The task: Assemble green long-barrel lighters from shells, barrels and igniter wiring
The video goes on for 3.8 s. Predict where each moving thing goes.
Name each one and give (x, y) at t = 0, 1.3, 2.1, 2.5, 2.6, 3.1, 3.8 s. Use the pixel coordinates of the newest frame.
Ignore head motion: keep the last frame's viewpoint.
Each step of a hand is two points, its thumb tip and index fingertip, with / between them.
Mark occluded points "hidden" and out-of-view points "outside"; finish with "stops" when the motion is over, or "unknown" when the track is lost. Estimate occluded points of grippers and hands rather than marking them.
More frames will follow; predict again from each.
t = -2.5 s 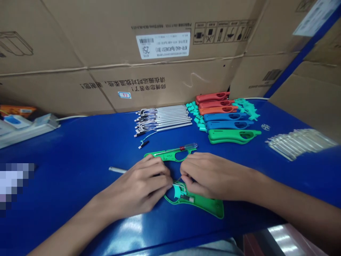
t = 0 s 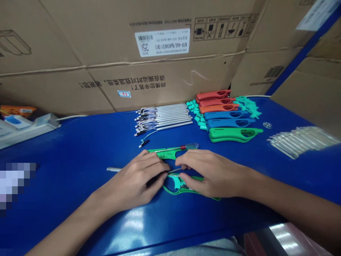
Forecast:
left hand: (165, 173)/(173, 173) (166, 174)/(169, 179) (163, 181)/(168, 175) (160, 174)/(165, 175) (159, 175)/(163, 176) (155, 175)/(157, 176) (155, 175)/(155, 178)
right hand: (182, 175)/(177, 172) (183, 175)/(178, 177) (188, 171)/(181, 172) (189, 172)/(184, 174) (189, 172)/(184, 175) (187, 171)/(184, 177) (187, 170)/(182, 175)

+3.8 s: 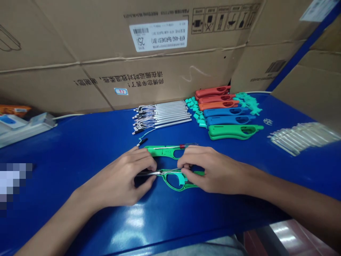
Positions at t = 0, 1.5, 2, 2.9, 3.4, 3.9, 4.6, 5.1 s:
left hand: (153, 174)/(154, 177) (156, 173)/(158, 177) (155, 174)/(160, 177) (157, 173)/(164, 176) (156, 174)/(161, 178) (155, 173)/(162, 177) stops
right hand: (186, 169)/(180, 174) (188, 178)/(180, 185) (188, 178)/(181, 187) (187, 178)/(181, 187) (187, 176)/(184, 183) stops

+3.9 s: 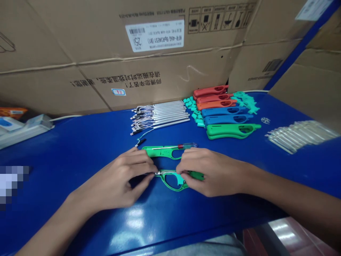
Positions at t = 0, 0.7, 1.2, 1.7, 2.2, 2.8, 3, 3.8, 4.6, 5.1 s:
left hand: (152, 174)/(160, 177) (154, 172)/(162, 176) (155, 173)/(162, 177) (157, 178)/(156, 174) (169, 182)/(168, 177) (168, 184)/(166, 177) (169, 184)/(165, 177) (169, 185)/(166, 178) (169, 189)/(162, 174) (167, 187)/(159, 176)

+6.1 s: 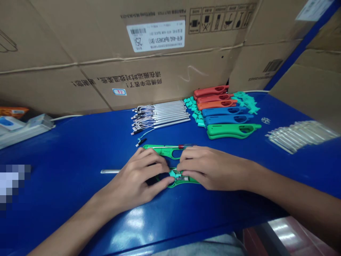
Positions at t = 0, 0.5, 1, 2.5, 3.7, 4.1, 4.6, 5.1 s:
right hand: (183, 172)/(181, 178) (183, 171)/(182, 177) (188, 176)/(180, 178) (190, 185)/(180, 179) (189, 175)/(182, 176) (186, 175)/(180, 178) (184, 174)/(181, 174) (284, 140)/(282, 140)

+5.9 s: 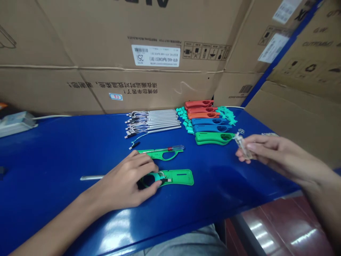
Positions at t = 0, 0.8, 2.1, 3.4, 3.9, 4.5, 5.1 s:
green lighter shell half with metal barrel and wiring: (158, 177) (155, 182) (157, 184) (163, 181) (168, 182) (166, 180) (164, 183)
clear plastic gas tank: (243, 146) (171, 169) (170, 184) (217, 149) (254, 150) (251, 149) (251, 149)
clear plastic gas tank: hidden hidden hidden (254, 144) (254, 144) (253, 141) (251, 136)
left hand: (159, 180)/(158, 178) (156, 187)/(161, 175) (159, 188)/(160, 183) (161, 186)/(166, 186) (165, 183)/(166, 186) (165, 179)/(164, 184) (164, 177)/(166, 183)
right hand: (241, 145)/(239, 150) (169, 177)/(168, 177) (171, 178)/(163, 182) (208, 151)/(207, 147) (248, 146)/(252, 143) (251, 141)/(251, 144) (248, 137)/(255, 136)

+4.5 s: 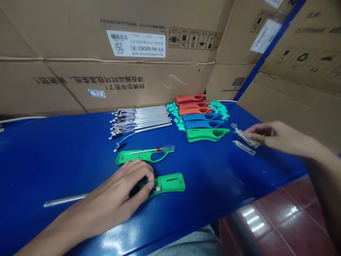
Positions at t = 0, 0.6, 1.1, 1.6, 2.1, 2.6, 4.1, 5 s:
green lighter shell half with metal barrel and wiring: (153, 185) (151, 188) (150, 190) (148, 190) (150, 187) stops
clear plastic gas tank: (245, 137) (243, 132) (202, 133) (163, 176) (163, 172) (160, 174) (157, 175) (156, 175)
left hand: (152, 184)/(151, 189) (150, 182)/(153, 187) (150, 180)/(153, 187) (148, 179)/(156, 179) (147, 182)/(157, 173) (146, 180)/(156, 174) (145, 181)/(155, 175) (145, 181)/(154, 178)
right hand: (243, 136)/(243, 139) (240, 132)/(248, 131) (215, 139)/(208, 135) (175, 184)/(169, 185) (173, 180)/(168, 183) (171, 182)/(168, 186) (167, 180)/(168, 187) (165, 181)/(165, 188)

